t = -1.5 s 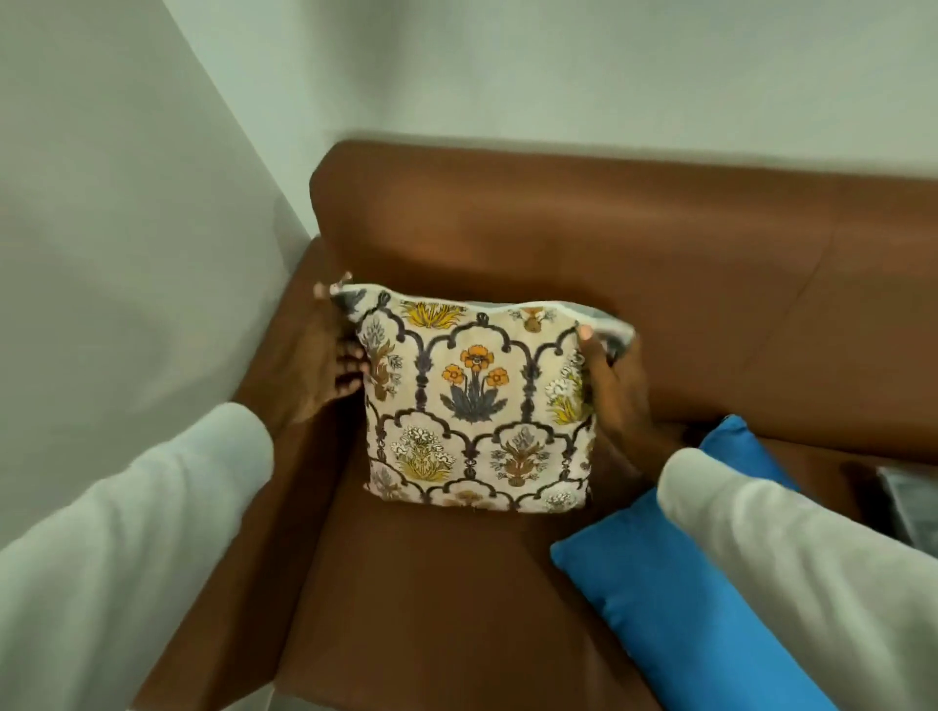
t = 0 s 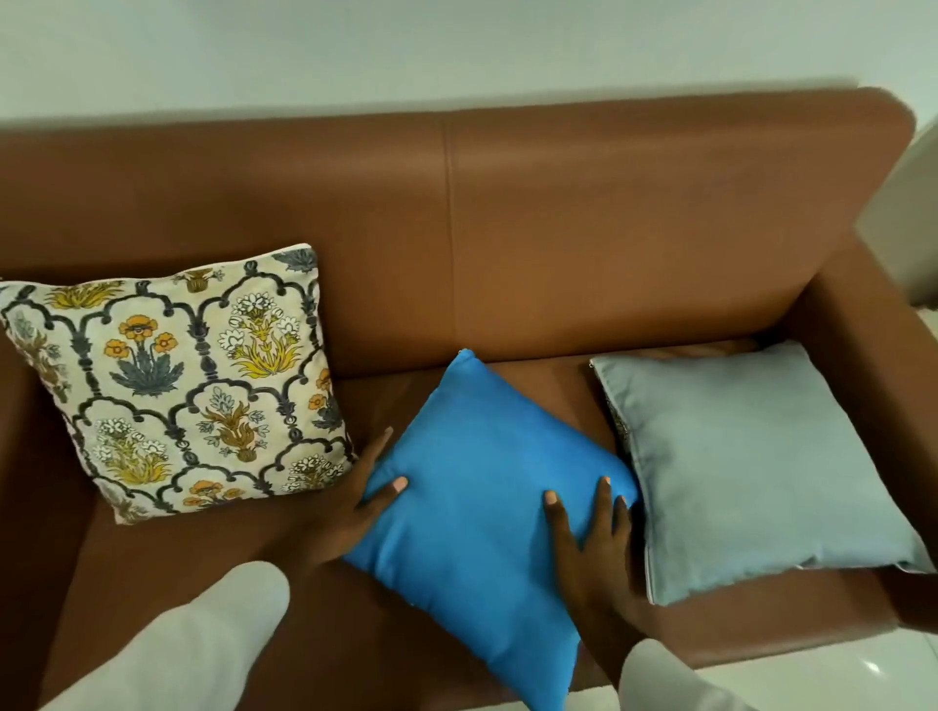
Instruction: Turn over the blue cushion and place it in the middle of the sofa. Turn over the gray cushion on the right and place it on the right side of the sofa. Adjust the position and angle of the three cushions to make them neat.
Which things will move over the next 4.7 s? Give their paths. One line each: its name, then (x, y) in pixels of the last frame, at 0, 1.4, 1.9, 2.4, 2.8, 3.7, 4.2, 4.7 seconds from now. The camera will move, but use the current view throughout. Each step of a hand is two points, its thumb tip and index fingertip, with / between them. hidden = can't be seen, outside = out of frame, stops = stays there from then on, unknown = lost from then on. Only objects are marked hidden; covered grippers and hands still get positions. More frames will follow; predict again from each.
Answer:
blue cushion with peacock pattern: (491, 513) (493, 345) (467, 342) stops
cream floral cushion with gray back: (747, 462) (747, 462) (726, 464) (771, 341) (738, 310) (721, 357) (740, 318) (729, 320)
left hand: (404, 479)/(394, 432) (468, 271)/(416, 228) (694, 465)/(646, 441) (632, 339)/(641, 335) (699, 255)/(628, 258) (715, 270)/(670, 246) (675, 302)/(622, 310) (695, 325)/(653, 273)
right hand: (551, 496)/(602, 478) (567, 306)/(604, 272) (851, 434)/(853, 433) outside/(933, 323) (861, 257)/(833, 266) (828, 324)/(799, 360) (838, 242)/(826, 268) (798, 315)/(826, 288)

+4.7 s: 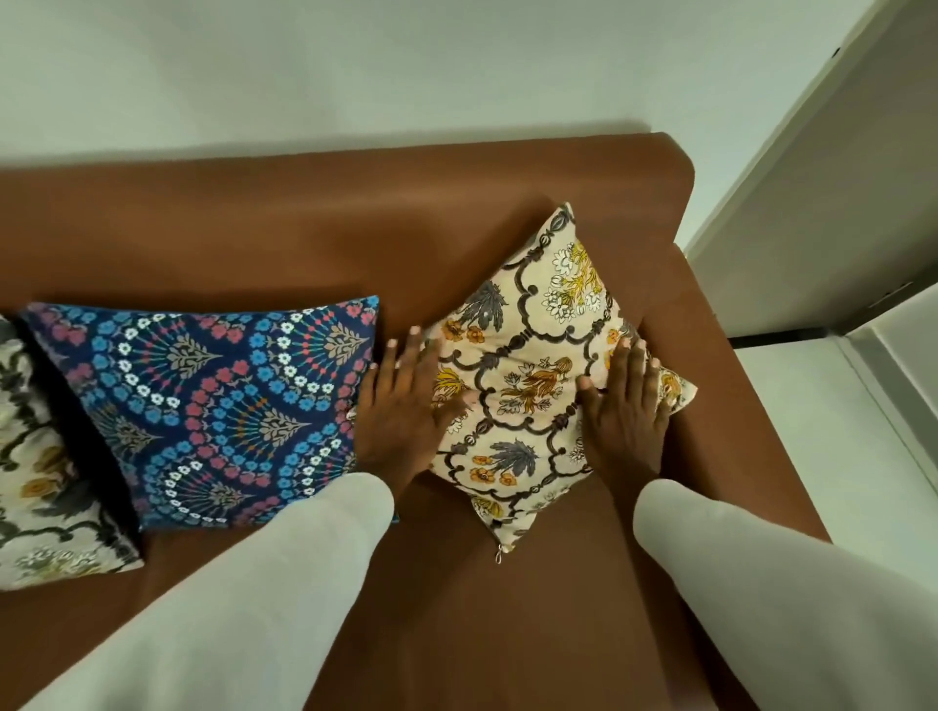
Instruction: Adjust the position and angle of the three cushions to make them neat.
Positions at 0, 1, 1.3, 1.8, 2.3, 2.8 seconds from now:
cream floral cushion with gray back: (47, 491) (47, 491) (47, 491) outside outside outside
blue cushion with peacock pattern: (223, 413) (188, 436) (203, 411) (232, 407) stops
cream floral cushion with gray back: (525, 381) (472, 396) stops
left hand: (469, 392)/(434, 333) (69, 389)/(39, 402) (86, 361)/(94, 362) outside outside outside
right hand: (589, 378)/(628, 345) (251, 415)/(313, 422) (269, 367)/(321, 387) outside/(39, 381) outside/(41, 482) outside

